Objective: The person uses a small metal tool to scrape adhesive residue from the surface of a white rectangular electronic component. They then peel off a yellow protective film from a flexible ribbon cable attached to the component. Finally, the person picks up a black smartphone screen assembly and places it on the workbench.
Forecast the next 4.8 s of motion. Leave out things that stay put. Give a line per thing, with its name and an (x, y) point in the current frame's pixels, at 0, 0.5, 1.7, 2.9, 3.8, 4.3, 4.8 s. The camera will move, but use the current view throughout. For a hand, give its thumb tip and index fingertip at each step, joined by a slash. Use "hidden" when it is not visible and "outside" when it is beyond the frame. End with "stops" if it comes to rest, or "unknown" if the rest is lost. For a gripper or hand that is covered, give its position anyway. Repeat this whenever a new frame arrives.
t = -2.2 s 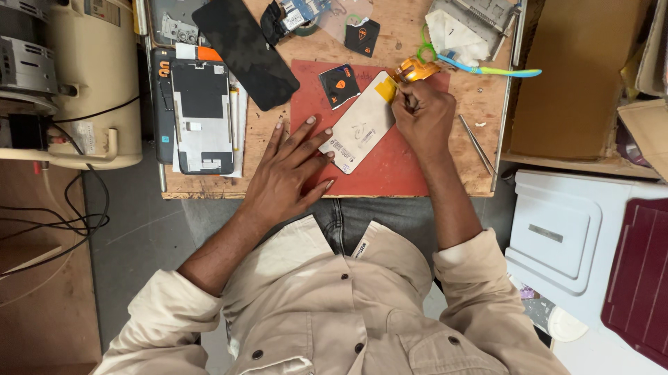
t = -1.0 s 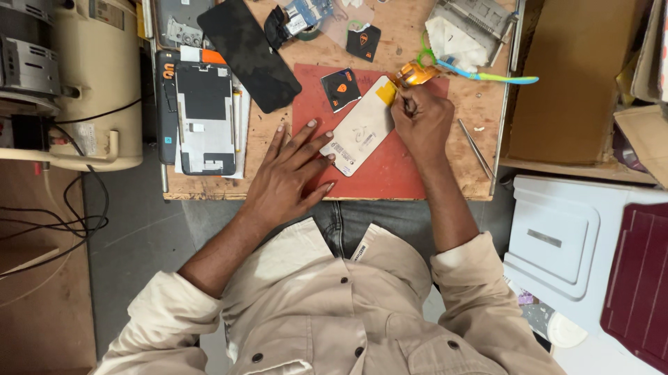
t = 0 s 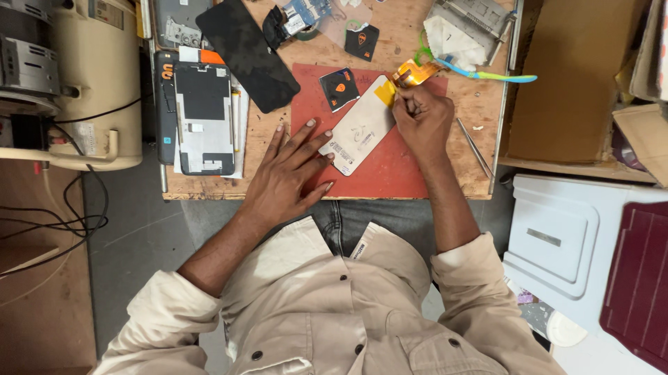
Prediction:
phone screen assembly with white back and orange ribbon cable: (361, 125) (361, 125) (367, 122) (326, 141) stops
small metal blade: (398, 90) (398, 89) (416, 92) (383, 138) (385, 144) stops
left hand: (329, 187)/(327, 161) (330, 186)/(328, 162) (366, 166)/(344, 128) (380, 211)/(386, 169) (384, 208)/(388, 168) stops
right hand: (399, 96)/(401, 97) (403, 93)/(405, 90) (414, 92)/(416, 87) (394, 136)/(388, 130) (396, 141)/(389, 138) stops

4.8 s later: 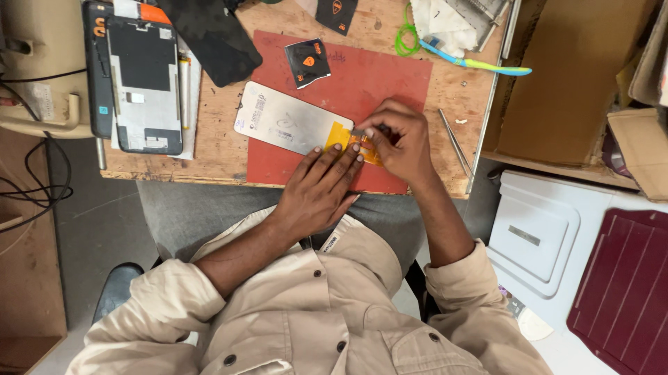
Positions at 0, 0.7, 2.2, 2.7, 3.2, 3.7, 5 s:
yellow film strip: (343, 138) (343, 138) (343, 138) (348, 150) (346, 155) hidden hidden
left hand: (356, 197)/(358, 157) (347, 139)/(344, 133) (336, 145)/(337, 138) (335, 150)/(339, 141) (329, 170)/(329, 166) (307, 199)/(313, 186) (337, 133)/(339, 123)
right hand: (369, 127)/(363, 126) (373, 123)/(371, 123) (357, 139)/(361, 137) (356, 134)/(362, 133) (357, 134)/(361, 133) (358, 132)/(356, 124) (369, 124)/(372, 123)

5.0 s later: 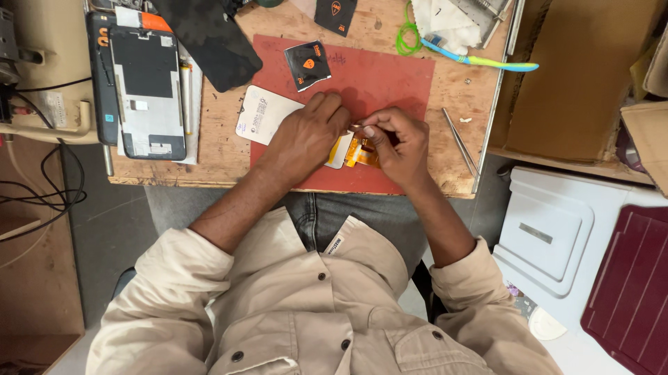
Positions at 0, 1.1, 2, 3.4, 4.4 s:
phone screen assembly with white back and orange ribbon cable: (295, 125) (293, 127) (293, 127) (300, 140) (324, 116)
small metal blade: (357, 127) (355, 125) (365, 120) (388, 189) (401, 186)
yellow film strip: (335, 147) (295, 183) hidden hidden hidden
left hand: (336, 133)/(337, 124) (294, 190)/(290, 183) (102, 184)/(96, 192) (302, 157)/(291, 110) (321, 113)/(322, 105)
right hand: (367, 123)/(370, 123) (367, 121)/(366, 123) (374, 117)/(372, 112) (394, 183)/(391, 178) (408, 174)/(408, 167)

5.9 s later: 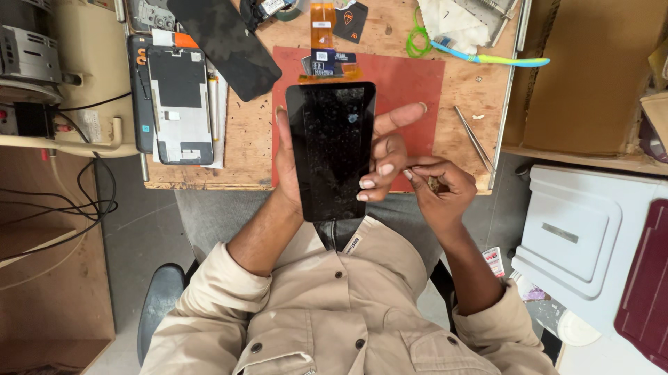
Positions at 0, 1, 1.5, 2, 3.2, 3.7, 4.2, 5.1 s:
phone screen assembly with white back and orange ribbon cable: (331, 151) (314, 133) (333, 115) (329, 104) stops
small metal blade: (408, 173) (409, 179) (411, 179) (400, 167) (377, 142) stops
left hand: (265, 111)/(412, 118) (247, 99)/(377, 79) (333, 103)/(324, 86) (299, 129)/(290, 115) (354, 156)/(358, 116) stops
right hand: (406, 169)/(416, 168) (413, 169)/(417, 170) (410, 165)/(413, 164) (406, 162)/(408, 157) (383, 146)/(388, 146) stops

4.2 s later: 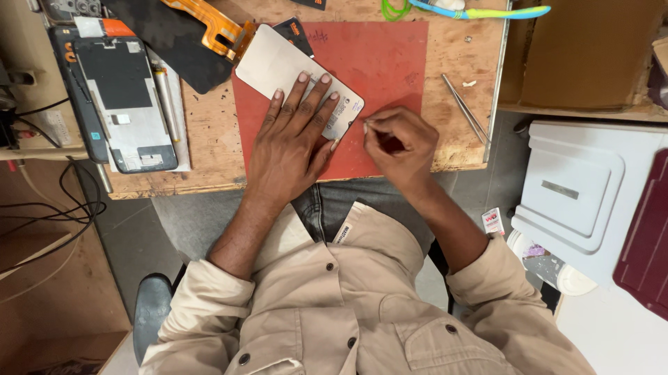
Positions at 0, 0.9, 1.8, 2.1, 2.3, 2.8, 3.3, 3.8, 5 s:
phone screen assembly with white back and orange ribbon cable: (300, 83) (299, 83) (298, 85) (299, 85) (299, 86) (298, 85) (297, 85) (298, 86) (313, 110)
small metal blade: (363, 121) (361, 122) (352, 131) (350, 137) (338, 152) (347, 139) (349, 135) (346, 145) (379, 127)
left hand: (334, 143)/(333, 95) (333, 143)/(334, 95) (326, 139)/(334, 96) (326, 138)/(334, 95) (325, 139)/(334, 96) (325, 139)/(333, 96) (325, 139)/(333, 96) (324, 139)/(334, 96) (355, 129)/(346, 76)
right hand: (365, 127)/(372, 127) (364, 129)/(371, 128) (356, 139)/(365, 140) (351, 145)/(361, 148) (345, 155)/(351, 155) (351, 147)/(357, 147) (352, 143)/(359, 146) (351, 149)/(356, 148) (388, 127)/(395, 125)

